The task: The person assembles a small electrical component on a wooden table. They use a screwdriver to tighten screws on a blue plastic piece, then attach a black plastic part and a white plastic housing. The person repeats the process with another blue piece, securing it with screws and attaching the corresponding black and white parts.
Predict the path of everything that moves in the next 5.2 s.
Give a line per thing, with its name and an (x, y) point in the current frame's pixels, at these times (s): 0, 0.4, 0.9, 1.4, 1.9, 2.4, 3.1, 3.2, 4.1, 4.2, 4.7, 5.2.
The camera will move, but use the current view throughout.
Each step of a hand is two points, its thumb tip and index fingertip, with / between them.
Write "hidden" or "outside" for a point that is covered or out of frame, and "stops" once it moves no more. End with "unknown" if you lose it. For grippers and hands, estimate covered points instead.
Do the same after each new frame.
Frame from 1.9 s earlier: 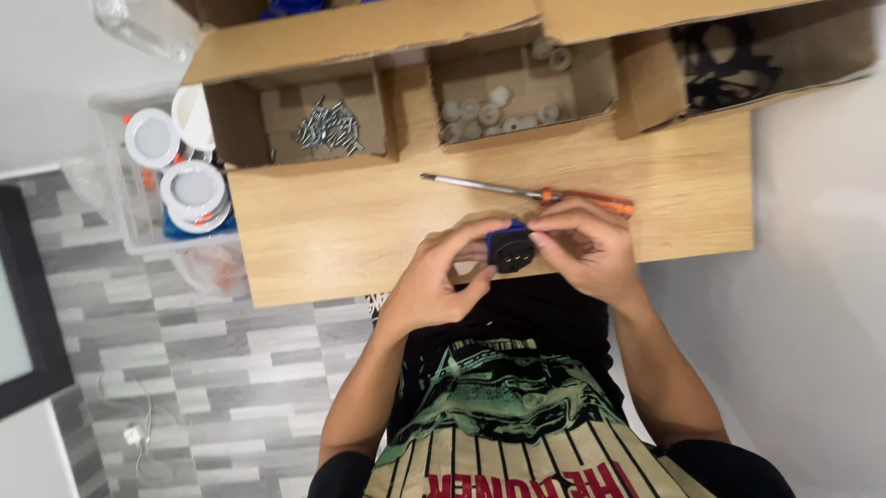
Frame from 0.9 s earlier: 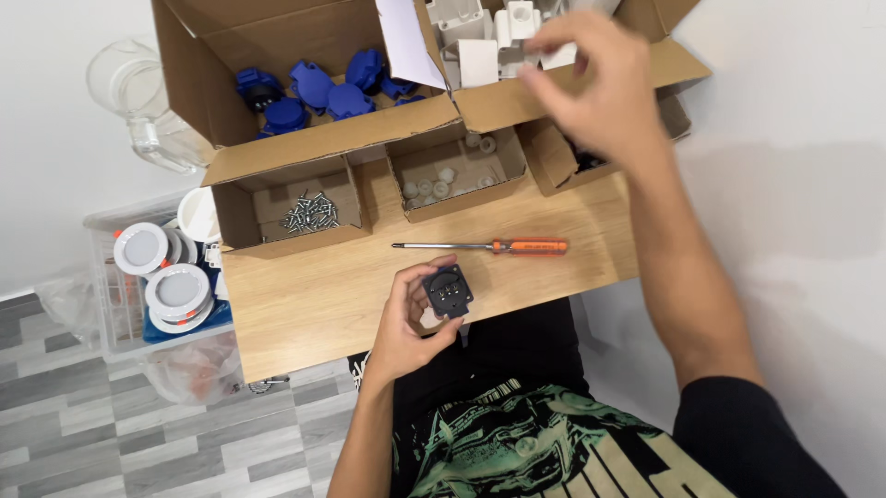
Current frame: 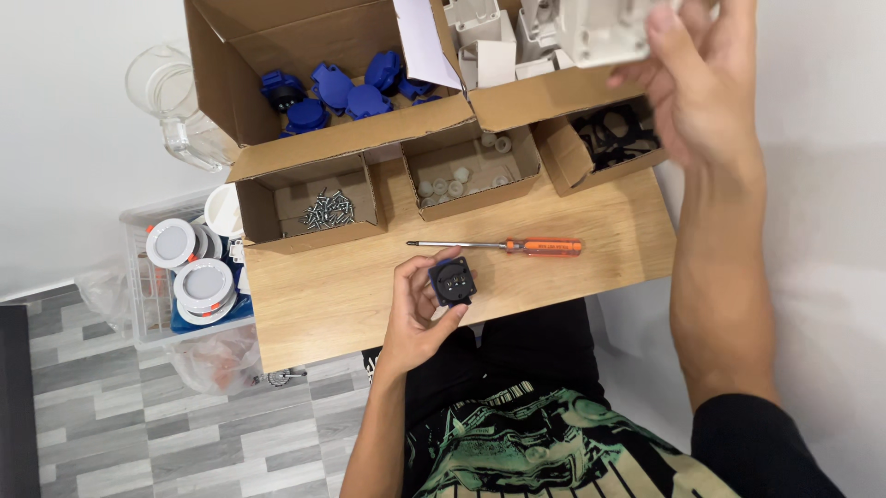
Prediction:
blue and black socket: (451, 281) (441, 277) (417, 285) (442, 301) (478, 293) stops
white plastic housing: (606, 28) (563, 208) (490, 290) (481, 293) (482, 289) (483, 290) (483, 288) (483, 289) (483, 290) (481, 289) (477, 295) (475, 296)
left hand: (464, 307)/(436, 265) (462, 308)/(429, 251) (396, 305)/(406, 262) (461, 327)/(421, 276) (493, 312)/(479, 277) (495, 315)/(482, 279) (496, 309)/(484, 280) (497, 309)/(485, 280) (491, 307)/(482, 287) (491, 310)/(481, 288) (492, 315)/(482, 290) (487, 317)/(480, 290)
right hand: (645, 16)/outside (560, 255)/(588, 175) (489, 321)/(491, 262) (483, 319)/(481, 265) (482, 318)/(478, 263) (483, 320)/(479, 264) (479, 320)/(479, 264) (479, 320)/(478, 265) (480, 318)/(477, 262) (488, 321)/(480, 264) (462, 189)/(462, 171) (467, 186)/(479, 165)

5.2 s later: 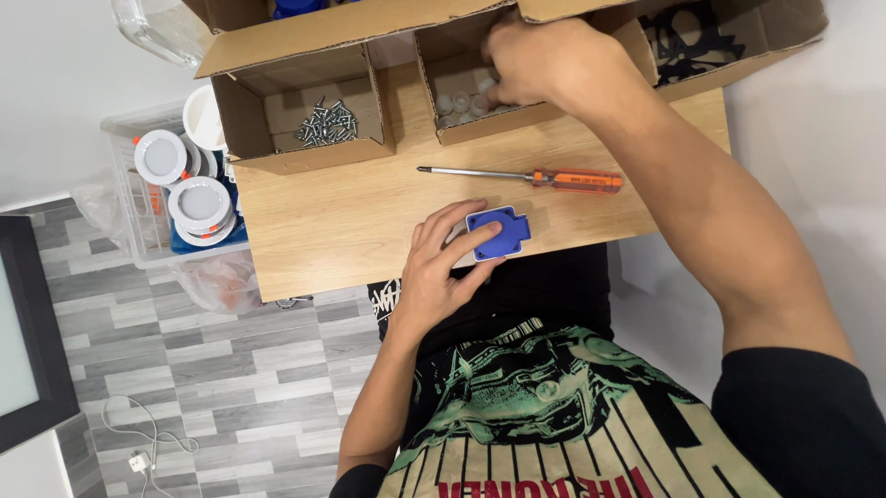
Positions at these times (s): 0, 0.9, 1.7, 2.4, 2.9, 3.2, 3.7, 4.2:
blue and black socket: (496, 234) (500, 232) (491, 225) (484, 231) (488, 239) (494, 249) (506, 267) (474, 233)
white plastic housing: (491, 234) (496, 233) (491, 222) (491, 216) (495, 219) (499, 220) (495, 233) (474, 215)
small white round plug: hidden (461, 97) (563, 211) (524, 226) (525, 232) (527, 239) hidden hidden
left hand: (503, 257)/(498, 227) (502, 254)/(499, 225) (498, 251)/(490, 220) (496, 256)/(481, 227) (492, 260)/(485, 238) (494, 265)/(491, 257) (491, 273)/(511, 297) (480, 251)/(475, 234)
right hand: (489, 101)/(506, 75) (464, 106)/(454, 95) (558, 229)/(557, 204) (525, 235)/(521, 223) (523, 238)/(522, 232) (524, 246)/(525, 236) (524, 240)/(522, 241) (531, 225)/(532, 201)

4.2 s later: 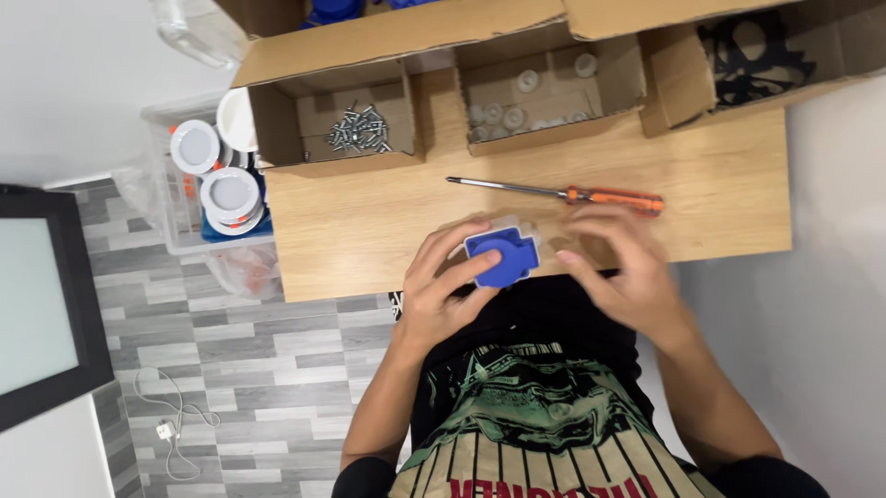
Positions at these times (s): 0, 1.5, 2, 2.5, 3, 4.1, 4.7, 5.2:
white plastic housing: (504, 239) (495, 253) (494, 257) stops
orange-handled screwdriver: (558, 192) (414, 127) (443, 122) (615, 166) (553, 117) (615, 143) (647, 163) (660, 193)
small silver screw: hidden hidden (331, 117) (390, 163) (358, 108) (379, 165) (409, 198) (518, 245)
left hand: (506, 272)/(503, 256) (508, 274)/(505, 244) (503, 289)/(481, 238) (380, 209)/(353, 186) (367, 114)/(356, 102) (385, 164)/(376, 167) (419, 203)/(415, 210) (538, 288)/(512, 216)
right hand: (562, 246)/(565, 222) (429, 148)/(431, 135) (470, 141)/(477, 126) (757, 190)/(773, 155) (656, 131)/(695, 100) (757, 151)/(772, 111) (756, 165)/(800, 129) (706, 191)/(787, 61)

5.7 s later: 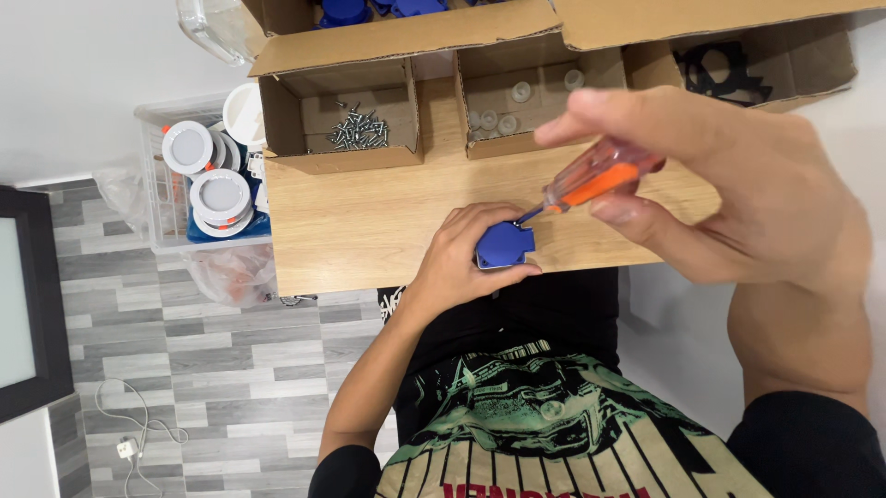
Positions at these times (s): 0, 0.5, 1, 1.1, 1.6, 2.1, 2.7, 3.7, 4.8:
orange-handled screwdriver: (576, 187) (588, 189) (581, 189) (581, 185) (567, 199) (567, 207) (569, 215) (565, 200) (571, 223)
right hand: (596, 199)/(587, 103) (504, 244)/(566, 141) (584, 206)/(546, 129) (543, 199)/(556, 126) (564, 238)/(503, 179) (505, 248)/(523, 165) (589, 225)/(519, 179) (546, 211)/(531, 149) (497, 266)/(548, 177)

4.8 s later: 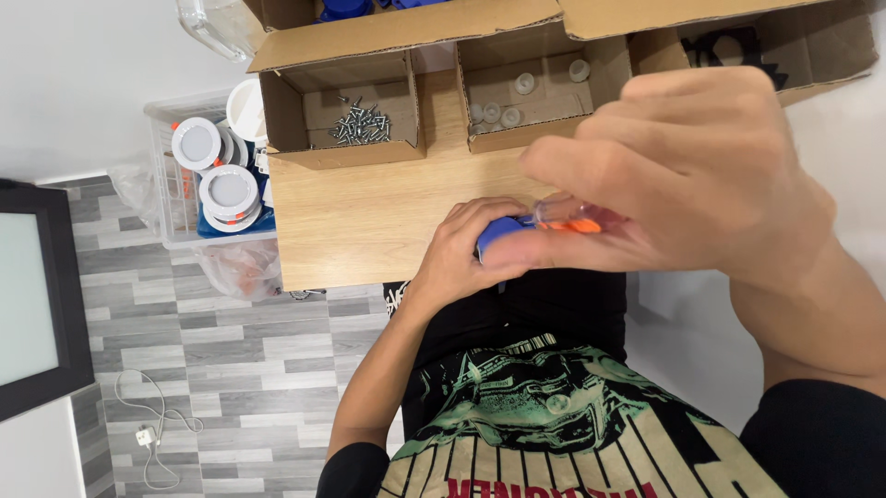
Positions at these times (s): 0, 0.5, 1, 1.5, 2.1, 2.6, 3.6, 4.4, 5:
orange-handled screwdriver: (568, 216) (566, 208) (562, 205) (556, 195) (572, 207) (399, 91) (520, 118) (612, 232) (634, 233)
small silver screw: hidden hidden hidden hidden hidden hidden (346, 111) (444, 225) (470, 259)
left hand: (534, 265)/(523, 215) (537, 268)/(524, 214) (537, 268)/(523, 213) (538, 269)/(523, 214) (542, 260)/(516, 212) (538, 257)/(510, 208) (486, 246)/(467, 191) (448, 235)/(443, 222) (466, 263)/(467, 258)
right hand: (493, 260)/(545, 169) (575, 229)/(544, 191) (570, 266)/(524, 163) (562, 226)/(546, 174) (574, 216)/(605, 154) (437, 110)/(457, 78) (588, 130)/(640, 111) (693, 250)/(732, 233) (722, 244)/(770, 206)

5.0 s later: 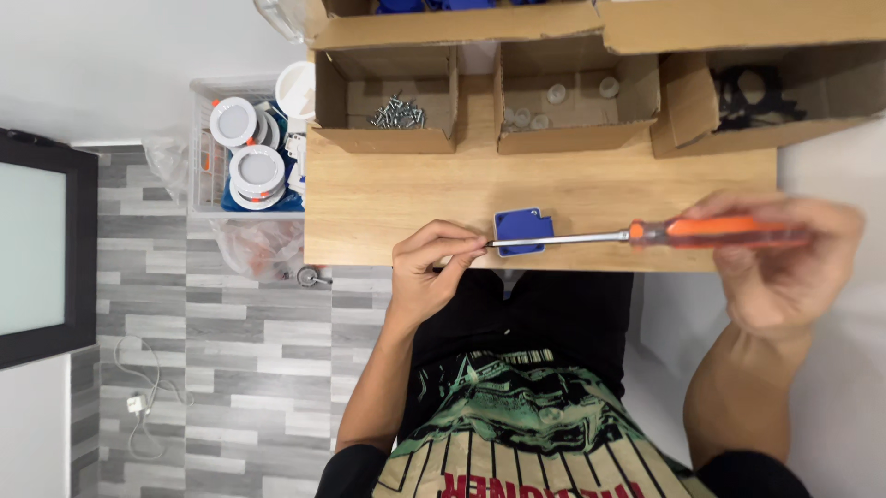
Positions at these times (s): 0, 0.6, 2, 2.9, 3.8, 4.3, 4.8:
orange-handled screwdriver: (645, 234) (729, 193) (601, 168) (610, 165) (615, 177) (605, 177) (617, 167)
small silver screw: (486, 245) (583, 208) (541, 216) (546, 218) (552, 210) stops
left hand: (482, 249)/(484, 243) (542, 262)/(553, 220) (546, 263)/(543, 200) stops
right hand: (727, 248)/(775, 216) (803, 210)/outside (605, 180)/(590, 89) (638, 172)/(600, 80) (627, 190)/(603, 123) (561, 207)/(587, 124) (569, 194)/(591, 130)

